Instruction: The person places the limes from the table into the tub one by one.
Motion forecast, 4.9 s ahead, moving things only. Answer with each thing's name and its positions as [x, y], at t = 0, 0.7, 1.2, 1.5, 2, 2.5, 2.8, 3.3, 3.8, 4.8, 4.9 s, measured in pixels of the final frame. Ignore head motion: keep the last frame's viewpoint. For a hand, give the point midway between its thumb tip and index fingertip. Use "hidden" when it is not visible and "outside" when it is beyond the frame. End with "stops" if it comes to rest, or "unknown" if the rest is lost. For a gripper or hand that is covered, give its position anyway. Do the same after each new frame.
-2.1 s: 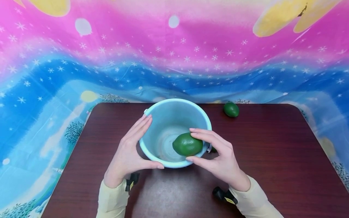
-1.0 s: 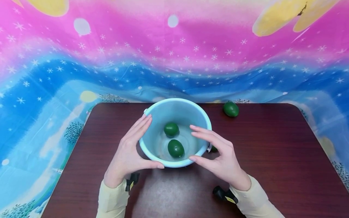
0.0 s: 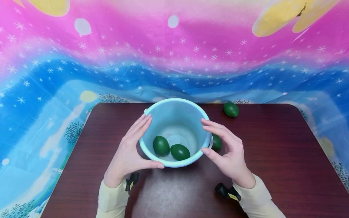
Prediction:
right hand: [204, 138] [206, 137] [211, 132] [214, 128] [221, 123] [230, 116] [234, 112] [240, 108] [242, 106] [236, 111] [234, 112]

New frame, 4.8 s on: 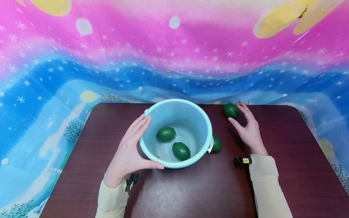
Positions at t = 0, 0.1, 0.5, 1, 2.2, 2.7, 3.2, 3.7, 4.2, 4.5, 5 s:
green lime: [231, 111] [231, 111] [231, 111] [232, 113] [232, 112] [237, 117] stops

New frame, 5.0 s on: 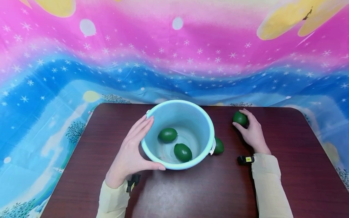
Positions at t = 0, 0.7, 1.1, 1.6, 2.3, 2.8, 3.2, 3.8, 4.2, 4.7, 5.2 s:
green lime: [240, 119] [241, 117] [242, 116] [242, 115] [241, 114] [240, 113] stops

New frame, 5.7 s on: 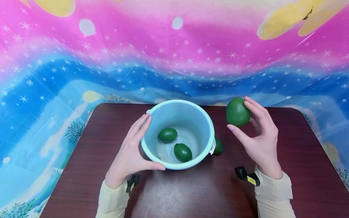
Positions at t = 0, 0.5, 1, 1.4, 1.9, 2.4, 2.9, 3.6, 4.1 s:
green lime: [238, 113] [238, 113] [234, 115] [233, 115] [229, 117] [221, 121] [216, 122] [211, 124] [208, 124]
right hand: [239, 114] [239, 115] [236, 117] [235, 119] [232, 121] [224, 124] [217, 126] [211, 127] [210, 129]

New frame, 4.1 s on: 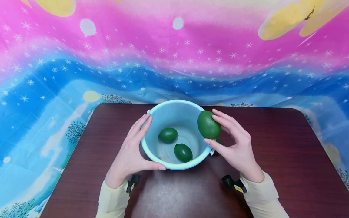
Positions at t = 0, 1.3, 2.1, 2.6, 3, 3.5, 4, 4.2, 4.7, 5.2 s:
green lime: [209, 125] [205, 127] [184, 133] stops
right hand: [210, 129] [207, 132] [209, 129] [212, 127] [214, 125] [219, 123] [225, 120] [227, 118] [235, 115] [241, 113]

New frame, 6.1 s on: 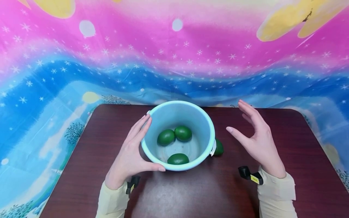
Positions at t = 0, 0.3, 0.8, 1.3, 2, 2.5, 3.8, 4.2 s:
right hand: [235, 117] [234, 119] [224, 125] [219, 134] [213, 147] [210, 146] [213, 145] [213, 144]

